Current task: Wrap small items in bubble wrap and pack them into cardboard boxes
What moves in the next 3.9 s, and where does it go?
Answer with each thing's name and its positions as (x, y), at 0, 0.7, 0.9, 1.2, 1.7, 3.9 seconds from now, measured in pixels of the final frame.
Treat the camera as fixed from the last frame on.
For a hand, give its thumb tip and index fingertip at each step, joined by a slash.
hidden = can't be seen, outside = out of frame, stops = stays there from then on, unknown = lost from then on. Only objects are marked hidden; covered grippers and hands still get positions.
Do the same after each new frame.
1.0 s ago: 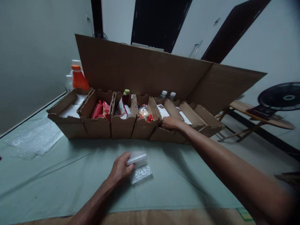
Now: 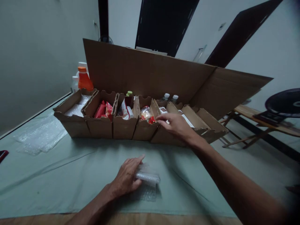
curled bubble wrap bundle: (148, 180) (147, 179) (146, 179) (140, 193) (112, 163) (50, 131)
small curled bubble wrap piece: hidden (151, 103) (164, 120) (141, 165) (109, 151) hidden
left hand: (134, 180)/(144, 159) (135, 181)/(141, 170) (135, 180)/(140, 170) (124, 190)/(132, 180) (103, 160)/(105, 142) (46, 134)/(40, 127)
right hand: (158, 121)/(154, 122) (161, 106)/(159, 109) (179, 128)/(175, 128) (147, 162)/(144, 166) (137, 109)/(136, 111) unknown

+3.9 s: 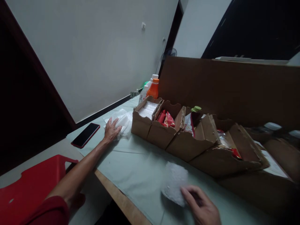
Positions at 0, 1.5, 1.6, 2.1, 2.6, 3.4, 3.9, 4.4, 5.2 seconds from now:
rolled bubble wrap piece: hidden (107, 150) (108, 152) (105, 153) (109, 148) (120, 135) (118, 138) (116, 140) (115, 140)
left hand: (120, 126)/(118, 120) (110, 150)/(112, 142) (111, 150)/(112, 141) (111, 151)/(109, 139) (110, 148)/(108, 137) (112, 150)/(111, 136) (112, 150)/(111, 137) (110, 150)/(109, 141) (110, 149)/(109, 141)

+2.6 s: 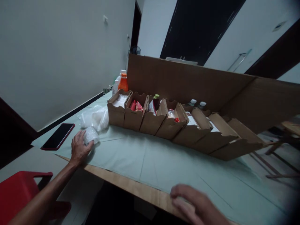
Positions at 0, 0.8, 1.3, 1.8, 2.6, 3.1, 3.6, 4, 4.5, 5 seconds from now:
rolled bubble wrap piece: (91, 136) (99, 122) (98, 125) (97, 129) (96, 128) (96, 128) (92, 127) (87, 120) stops
short bubble wrap strip: hidden hidden hidden hidden hidden hidden hidden (96, 110) (93, 125) (93, 126)
left hand: (92, 140)/(87, 130) (94, 140)/(91, 128) (94, 141)/(91, 129) (92, 141)/(89, 135) (92, 140)/(89, 134) (91, 141)/(90, 135) (92, 141)/(92, 134) (89, 138)/(78, 127) (97, 140)/(93, 128) (96, 140)/(92, 128)
right hand: (175, 202)/(172, 204) (160, 121)/(159, 121) unknown

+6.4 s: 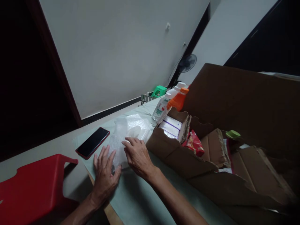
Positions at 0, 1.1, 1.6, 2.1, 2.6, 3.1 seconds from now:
long bubble wrap sheet: (120, 144) (145, 174) stops
right hand: (125, 150)/(121, 145) outside unknown

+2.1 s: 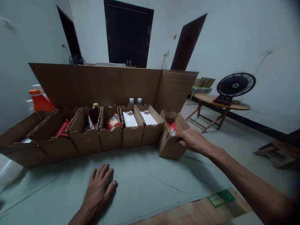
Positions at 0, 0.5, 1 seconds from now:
open cardboard box with red and white packets: (172, 136) (148, 173) (164, 163)
left hand: (112, 181)/(113, 170) (107, 177)/(108, 169) (139, 196)/(132, 167)
right hand: (176, 138)/(177, 142) (150, 142)/(147, 145) (190, 161)/(184, 158)

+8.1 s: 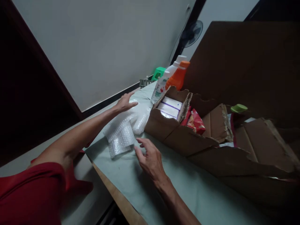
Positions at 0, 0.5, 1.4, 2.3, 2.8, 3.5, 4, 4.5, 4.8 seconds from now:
short bubble wrap strip: (123, 137) (143, 153) (130, 179) (186, 210) outside outside outside outside outside
long bubble wrap sheet: (120, 120) (119, 124) (119, 129) stops
left hand: (137, 104)/(135, 95) (134, 113)/(133, 106) (134, 182)/(135, 171) (120, 146)/(116, 129) outside outside outside/(199, 205) outside outside
right hand: (135, 146)/(134, 139) (153, 154)/(151, 156) (159, 184)/(154, 183) (203, 213)/(191, 198) outside outside outside outside outside

